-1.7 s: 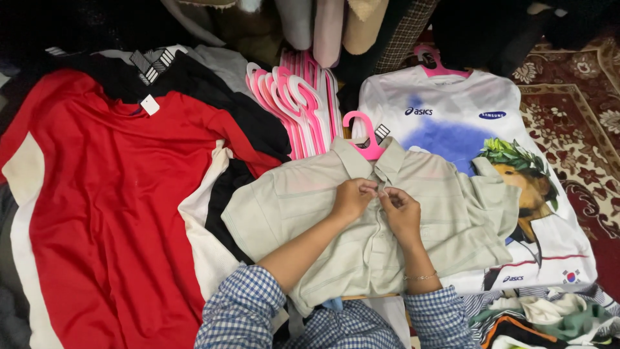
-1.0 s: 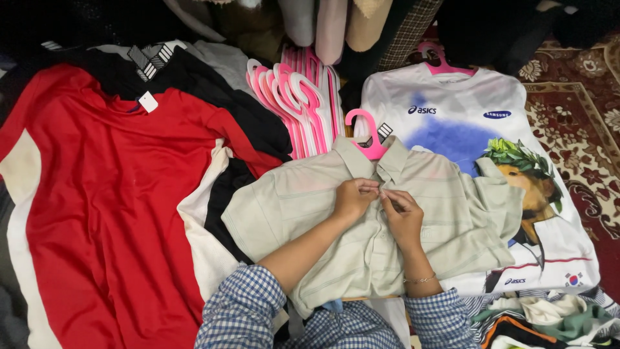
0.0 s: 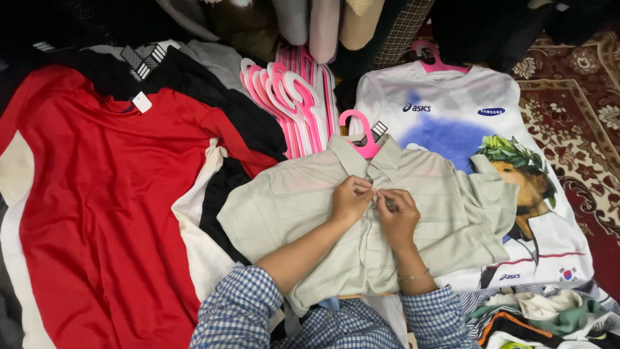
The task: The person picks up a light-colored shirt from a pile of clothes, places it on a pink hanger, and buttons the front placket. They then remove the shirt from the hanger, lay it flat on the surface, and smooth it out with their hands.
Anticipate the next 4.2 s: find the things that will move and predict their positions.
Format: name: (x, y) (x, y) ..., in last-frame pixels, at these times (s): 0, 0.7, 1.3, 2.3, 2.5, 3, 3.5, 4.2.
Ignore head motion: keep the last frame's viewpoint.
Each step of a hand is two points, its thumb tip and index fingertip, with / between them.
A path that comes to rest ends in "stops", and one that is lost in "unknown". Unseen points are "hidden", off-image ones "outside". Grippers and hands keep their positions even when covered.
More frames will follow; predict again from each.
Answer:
left hand: (373, 191)/(370, 185) (378, 192)/(369, 187) (375, 191)/(369, 184) (364, 171)/(365, 171) (362, 167)/(361, 168) (372, 159)/(374, 160) (373, 159)/(372, 160) (374, 166)/(377, 162)
right hand: (379, 193)/(381, 189) (380, 195)/(381, 194) (383, 195)/(382, 193) (388, 178)/(382, 178) (395, 177)/(388, 175) (380, 170)/(377, 167) stops

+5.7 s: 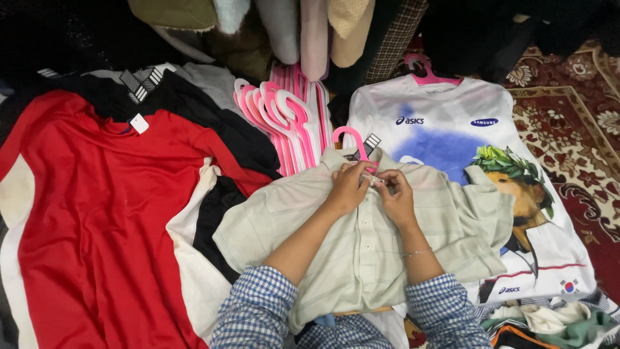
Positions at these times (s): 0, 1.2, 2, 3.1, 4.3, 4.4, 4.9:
pale gray-green polo shirt: (366, 235) (367, 235) (370, 237) (395, 213) (394, 217) stops
pink plastic hanger: (365, 160) (365, 160) (371, 162) (420, 137) (406, 148) stops
left hand: (369, 180)/(376, 167) (340, 166)/(339, 150) (325, 179)/(321, 163) (327, 149)/(330, 132) (395, 173)/(411, 155) (394, 174)/(413, 155) (401, 177)/(409, 164)
right hand: (374, 181)/(379, 174) (389, 177)/(396, 163) (391, 207)/(399, 158) (437, 185)/(454, 145) (412, 168)/(409, 162) (413, 168)/(409, 168) (418, 165)/(416, 168)

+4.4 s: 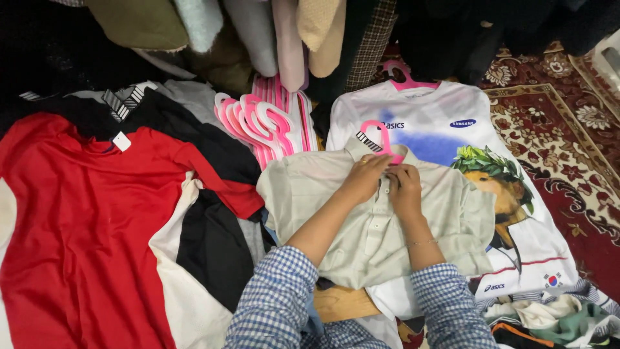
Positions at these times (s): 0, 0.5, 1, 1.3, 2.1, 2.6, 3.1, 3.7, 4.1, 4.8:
left hand: (374, 178)/(392, 159) (382, 181)/(389, 168) (380, 175)/(380, 167) (379, 174)/(378, 168) (376, 164)/(374, 160) (372, 169)/(373, 164) (364, 191)/(373, 175) (374, 191)/(381, 179) (374, 190)/(379, 184) (365, 195)/(371, 187)
right hand: (391, 172)/(388, 172) (396, 169)/(394, 171) (386, 173)/(388, 166) (387, 172)/(386, 171) (397, 168)/(395, 166) (385, 178)/(386, 177) (376, 188)/(383, 183) (383, 187)/(384, 184) (387, 186)/(388, 183) (382, 196)/(380, 197)

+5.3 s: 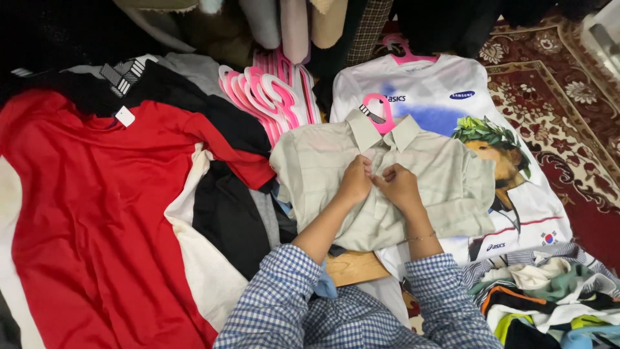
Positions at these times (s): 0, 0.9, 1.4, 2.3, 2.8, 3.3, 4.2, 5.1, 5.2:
left hand: (367, 174)/(369, 164) (379, 176)/(383, 168) (377, 174)/(379, 171) (379, 167)/(382, 163) (376, 174)/(376, 170) (373, 184)/(370, 176) (371, 185)/(374, 180) (337, 137)/(342, 124) (331, 135)/(333, 122)
right hand: (373, 178)/(385, 176) (388, 176)/(389, 175) (391, 173)/(388, 173) (399, 169)/(397, 171) (381, 177)/(380, 186) (382, 186)/(386, 189) (380, 186)/(384, 190) (420, 162)/(424, 136) (417, 162)/(421, 136)

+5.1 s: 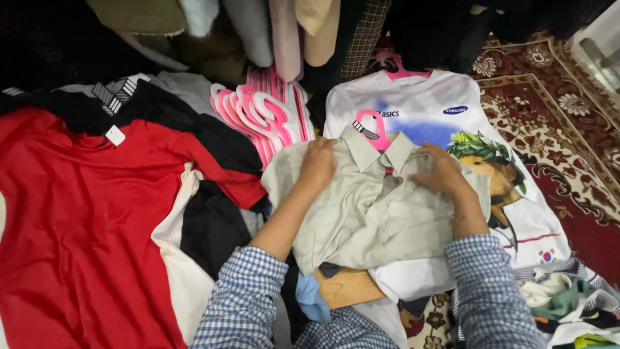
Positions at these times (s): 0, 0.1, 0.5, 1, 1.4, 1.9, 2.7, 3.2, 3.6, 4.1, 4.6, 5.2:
pale gray-green polo shirt: (376, 209) (376, 207) (372, 202) (406, 174) (408, 162) (402, 148) (402, 151) (405, 143) (406, 133) (411, 134) (410, 134) (413, 144)
pink plastic hanger: (381, 142) (381, 141) (386, 132) (443, 97) (425, 76) (409, 60) (405, 61) stops
left hand: (330, 157)/(336, 143) (324, 154)/(326, 141) (331, 168)/(333, 129) (375, 133)/(378, 102) (365, 112)/(365, 88) (354, 96)/(355, 76) (351, 97)/(349, 81) (336, 106)/(322, 104) (310, 87)/(302, 90) (371, 128)/(360, 133) (377, 182)/(355, 177) (372, 172)/(357, 180)
right hand: (415, 181)/(418, 155) (411, 180)/(415, 154) (418, 175)/(421, 137) (480, 136)/(483, 104) (456, 111)/(462, 83) (438, 91)/(441, 69) (436, 89)/(440, 88) (500, 110)/(499, 114) (506, 105)/(507, 109) (495, 134)/(500, 131) (456, 170)/(468, 169) (480, 201)/(490, 203)

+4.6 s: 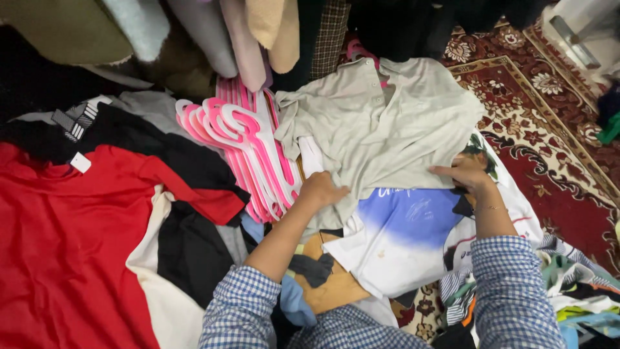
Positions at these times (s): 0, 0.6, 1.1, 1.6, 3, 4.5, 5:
pale gray-green polo shirt: (378, 136) (380, 147) (385, 146) (406, 167) (410, 188) (392, 173) (391, 168)
left hand: (348, 188)/(328, 183) (340, 180)/(329, 187) (340, 179)/(332, 177) (374, 230)/(371, 217) (333, 262)/(336, 249) (434, 183)/(428, 158) (433, 180)/(428, 157)
right hand: (426, 168)/(439, 165) (450, 198)/(460, 199) (477, 168)/(473, 168) (531, 206)/(526, 195) (548, 229)/(536, 219) (473, 124)/(478, 123) (502, 94)/(501, 98)

